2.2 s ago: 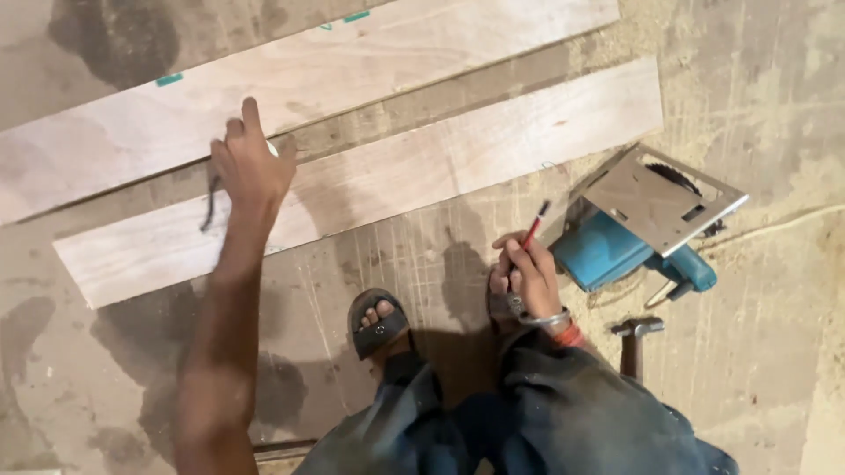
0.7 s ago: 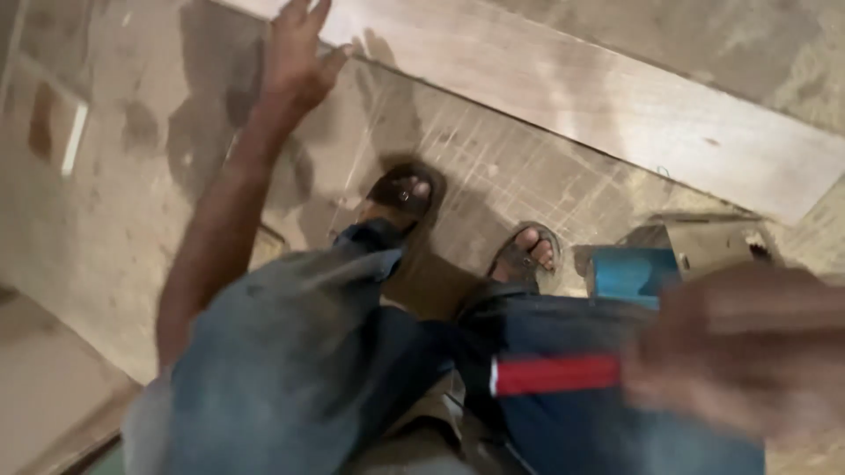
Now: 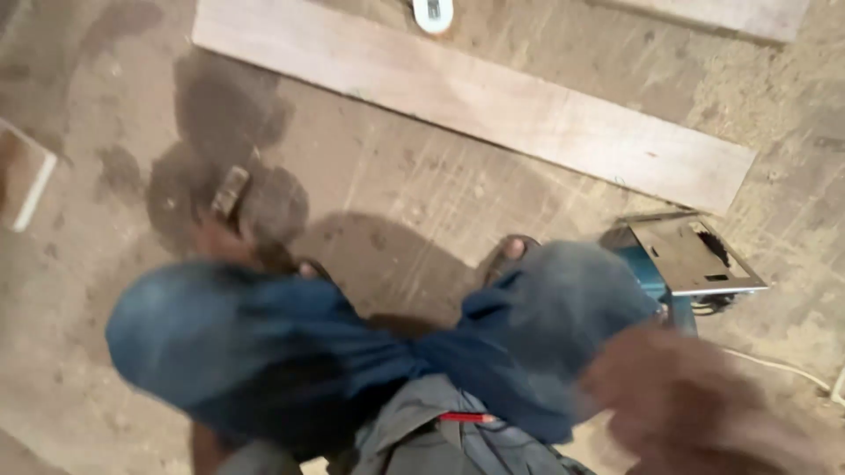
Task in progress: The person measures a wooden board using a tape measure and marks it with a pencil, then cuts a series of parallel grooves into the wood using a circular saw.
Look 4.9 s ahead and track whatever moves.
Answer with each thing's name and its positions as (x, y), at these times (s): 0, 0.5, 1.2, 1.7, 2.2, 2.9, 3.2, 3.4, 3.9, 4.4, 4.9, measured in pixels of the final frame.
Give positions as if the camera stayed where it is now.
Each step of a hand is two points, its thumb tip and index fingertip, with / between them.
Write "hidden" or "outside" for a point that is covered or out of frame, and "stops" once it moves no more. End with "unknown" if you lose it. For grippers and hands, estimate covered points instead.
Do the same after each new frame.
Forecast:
L-shaped try square: (226, 201) (208, 170) (145, 104) (255, 83) (645, 160) (636, 161) (636, 174) (615, 172) stops
pale plywood strip: (469, 99) (451, 23) (402, 62) (442, 108) stops
blue circular saw: (676, 267) (676, 267) (676, 267) (685, 313) (691, 293) (658, 339) (662, 341) (678, 313) (727, 304) (676, 263) (685, 255)
left hand: (252, 198)/(197, 173) (222, 196)/(185, 204) (151, 148)/(111, 136) (222, 115)/(181, 81) (619, 134)/(613, 115) (606, 145)/(623, 114) (599, 158)/(617, 129) (585, 156)/(604, 124) (599, 163)/(607, 138) stops
right hand: (576, 364)/(568, 321) (483, 93)/outside (394, 103)/(404, 22) (561, 294)/(581, 287) (676, 327)/(697, 337) (681, 429)/(654, 412) (677, 405)/(664, 385) (688, 357)/(657, 342) (719, 333)/(725, 334) (671, 293)/(678, 296) (662, 286)/(664, 287)

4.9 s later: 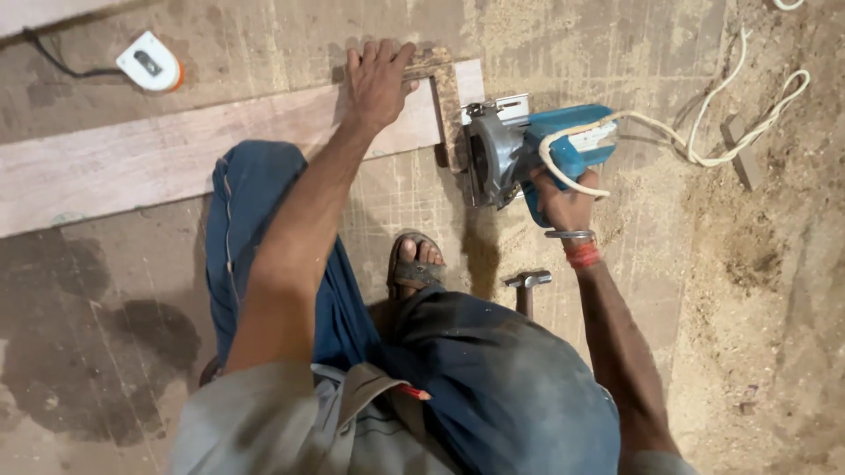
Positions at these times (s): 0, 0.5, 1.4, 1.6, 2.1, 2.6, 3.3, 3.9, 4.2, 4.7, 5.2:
blue circular saw: (531, 152) (528, 127) (518, 49) (524, 33) (540, 155) (535, 155) (531, 142) (515, 54) (536, 58) (530, 158) (528, 155)
left hand: (417, 85)/(414, 50) (414, 84)/(409, 43) (414, 85)/(410, 45) (415, 89)/(409, 50) (417, 91)/(408, 55) (420, 91)/(406, 53) (421, 91)/(404, 54) (415, 91)/(397, 57) (411, 92)/(404, 51) (410, 90)/(399, 53) (410, 90)/(395, 54)
right hand: (536, 172)/(539, 172) (531, 144)/(533, 139) (527, 70)/(566, 45) (532, 32)/(564, 25) (542, 175)/(546, 171) (535, 177)/(538, 175) (529, 163)/(533, 163) (517, 64)/(553, 62) (544, 54)/(578, 48) (531, 176)/(537, 177) (526, 175)/(531, 174)

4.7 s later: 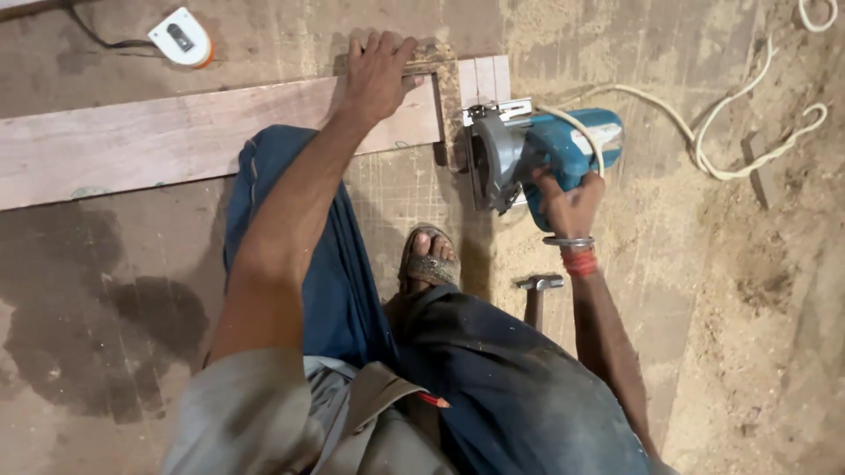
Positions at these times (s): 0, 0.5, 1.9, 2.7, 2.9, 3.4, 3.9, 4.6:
L-shaped try square: (448, 83) (443, 82) (434, 91) (430, 87) (430, 93) (428, 98) (432, 93) (424, 90)
blue circular saw: (539, 154) (537, 151) (544, 128) (522, 149) (522, 125) (514, 36) (532, 162) (516, 156)
left hand: (421, 79)/(412, 40) (420, 79)/(408, 42) (403, 81)/(397, 42) (410, 83)/(394, 44) (408, 88)/(393, 53) (402, 89)/(389, 51) (401, 86)/(395, 48) (401, 85)/(386, 46)
right hand: (538, 172)/(545, 174) (534, 171)/(538, 171) (547, 140)/(557, 137) (518, 167)/(524, 168) (515, 146)/(520, 149) (514, 23)/(551, 15) (535, 180)/(548, 181) (509, 174)/(513, 171)

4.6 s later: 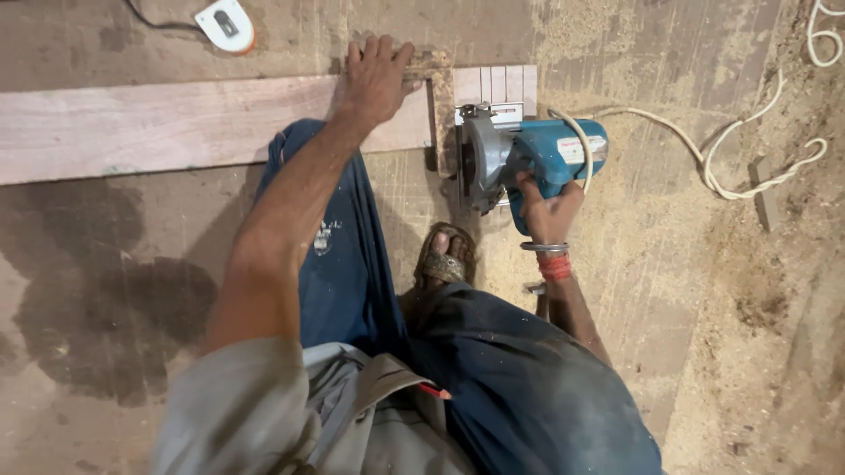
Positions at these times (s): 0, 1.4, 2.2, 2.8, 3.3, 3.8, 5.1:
L-shaped try square: (442, 90) (437, 97) (435, 101) (432, 108) (434, 98) (427, 100) (421, 123)
blue circular saw: (531, 158) (525, 173) (528, 126) (524, 56) (519, 171) (513, 174) (531, 182)
left hand: (419, 84)/(407, 45) (413, 92)/(407, 56) (410, 97)/(402, 59) (393, 95)/(396, 53) (407, 94)/(405, 58) (405, 95)/(391, 56) (387, 90)/(392, 62)
right hand: (522, 176)/(526, 173) (524, 186)/(532, 186) (515, 144)/(523, 144) (521, 43)/(549, 46) (519, 189)/(527, 192) (508, 189)/(511, 188) (535, 180)/(543, 163)

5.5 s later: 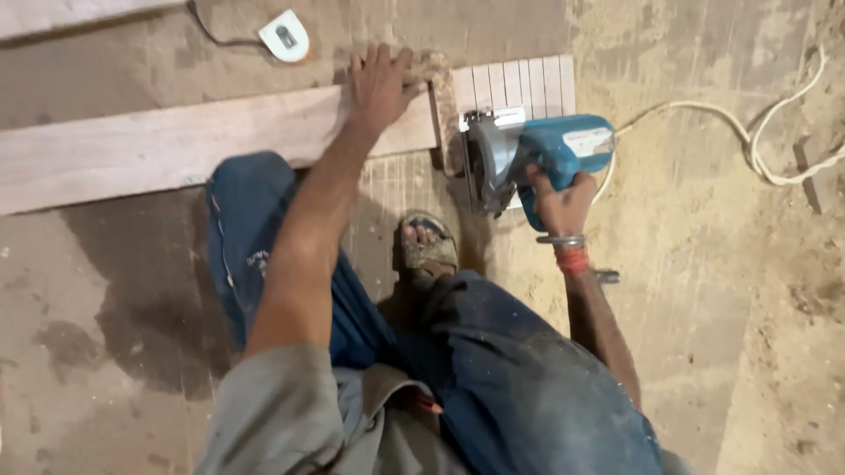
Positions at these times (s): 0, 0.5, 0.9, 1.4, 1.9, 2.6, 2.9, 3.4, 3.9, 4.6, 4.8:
L-shaped try square: (442, 92) (441, 85) (439, 83) (439, 80) (449, 84) (437, 81) (428, 87) (431, 91) (433, 87) (426, 86) (421, 99)
blue circular saw: (535, 158) (538, 145) (540, 132) (539, 55) (554, 92) (528, 142) (529, 126) (530, 53) (538, 122) (521, 149) (519, 135)
left hand: (421, 86)/(407, 52) (429, 81)/(404, 50) (421, 82)/(406, 50) (418, 78)/(401, 43) (417, 79)/(409, 42) (420, 77)/(402, 37) (410, 85)/(396, 47) (408, 83)/(395, 46) (404, 82)/(394, 46) (407, 83)/(391, 44) (401, 93)/(388, 57)
right hand: (533, 168)/(544, 180) (530, 163)/(535, 164) (529, 159)/(536, 155) (521, 76)/(531, 78) (556, 94)/(565, 96) (523, 161)/(529, 161) (516, 145)/(524, 142) (511, 62)/(522, 65) (538, 129)/(550, 137) (513, 165)/(518, 167) (508, 155)/(516, 152)

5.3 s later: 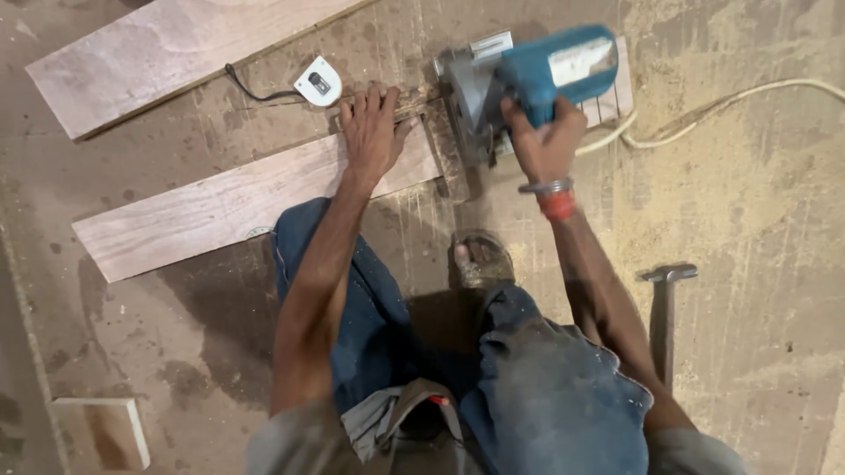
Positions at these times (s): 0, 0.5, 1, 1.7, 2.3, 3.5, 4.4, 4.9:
L-shaped try square: (437, 125) (425, 122) (433, 117) (451, 109) (458, 110) (479, 113) (480, 106) (470, 103)
pale plywood strip: (357, 168) (357, 168) (377, 151) (385, 146) (377, 154) (384, 162) (366, 157) (366, 157)
blue circular saw: (526, 86) (606, 97) (729, 236) (727, 218) (727, 218) (710, 242) (595, 166) (569, 162)
left hand: (413, 124)/(395, 92) (400, 128)/(383, 94) (406, 186)/(397, 81) (424, 176)/(414, 68) (428, 182)/(420, 75) (436, 115)/(429, 78) (448, 109)/(433, 72) (449, 105)/(428, 70)
right hand: (507, 103)/(524, 107) (682, 85)/(659, 91) (760, 272)/(745, 254) (618, 79)/(661, 66) (607, 87)/(646, 86) (725, 273)/(712, 268) (588, 181)/(596, 171) (564, 176)/(573, 177)

